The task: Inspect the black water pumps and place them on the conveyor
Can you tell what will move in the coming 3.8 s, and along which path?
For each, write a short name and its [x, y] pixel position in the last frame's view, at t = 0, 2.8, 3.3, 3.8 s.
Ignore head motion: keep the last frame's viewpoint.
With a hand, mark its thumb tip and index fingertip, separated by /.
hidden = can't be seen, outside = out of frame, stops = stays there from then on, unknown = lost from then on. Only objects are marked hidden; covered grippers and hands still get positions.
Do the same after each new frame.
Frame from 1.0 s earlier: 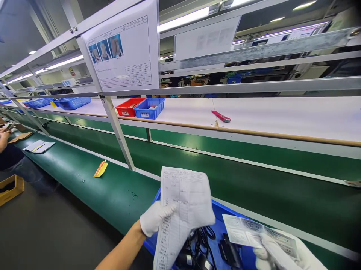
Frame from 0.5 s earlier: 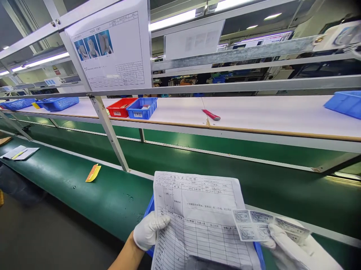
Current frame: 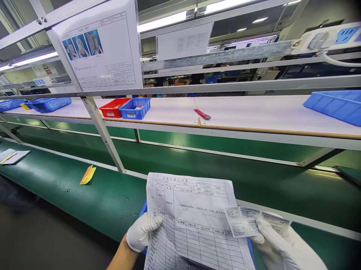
white printed paper form: [193, 221] [209, 240] [211, 245] [210, 246]
sheet of silver labels: [257, 223] hidden [236, 228] [236, 229]
left hand: [161, 219]/[171, 213] [185, 242]/[197, 232] [193, 253]/[205, 240] [192, 253]/[204, 240]

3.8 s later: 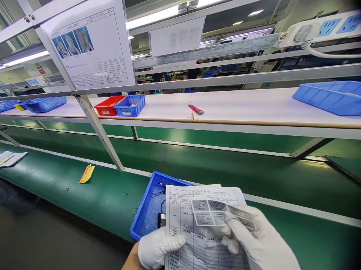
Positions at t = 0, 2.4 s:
white printed paper form: [200, 231] [207, 227]
sheet of silver labels: [223, 214] [271, 222]
left hand: [183, 238]/[196, 227] [179, 229]/[192, 222]
right hand: [219, 209]/[227, 208] [270, 214]/[275, 219]

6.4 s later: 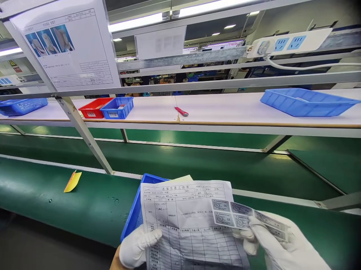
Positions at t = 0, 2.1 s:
left hand: [161, 232]/[171, 219] [166, 238]/[179, 224]

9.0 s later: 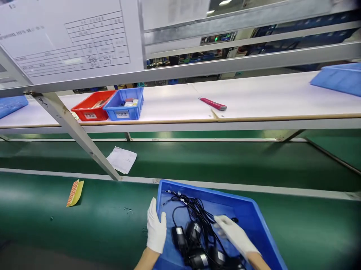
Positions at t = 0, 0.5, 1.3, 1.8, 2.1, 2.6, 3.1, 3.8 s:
black water pump with cable: [180, 238] [180, 238] [205, 238] [208, 239] [208, 240] [207, 240] [206, 238] [201, 236]
left hand: [160, 211]/[154, 199] [176, 253]/[170, 240] [198, 237]/[200, 231] [202, 235]/[204, 229] [200, 237]/[202, 231] [198, 237]/[200, 232] [199, 237]/[202, 232] [191, 234]/[189, 226]

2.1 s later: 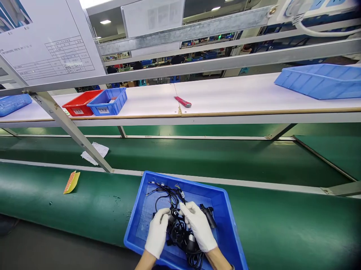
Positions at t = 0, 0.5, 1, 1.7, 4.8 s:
left hand: [166, 215]/[170, 211] [165, 215]/[169, 212] [166, 216]/[170, 213] [160, 214]/[161, 209] unknown
right hand: [180, 202]/[182, 213] [179, 203]/[188, 214] [188, 201]/[183, 208] [183, 204]/[182, 197] unknown

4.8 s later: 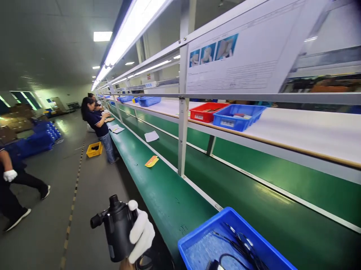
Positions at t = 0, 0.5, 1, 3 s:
black water pump with cable: hidden [148, 241] [160, 202] [181, 194]

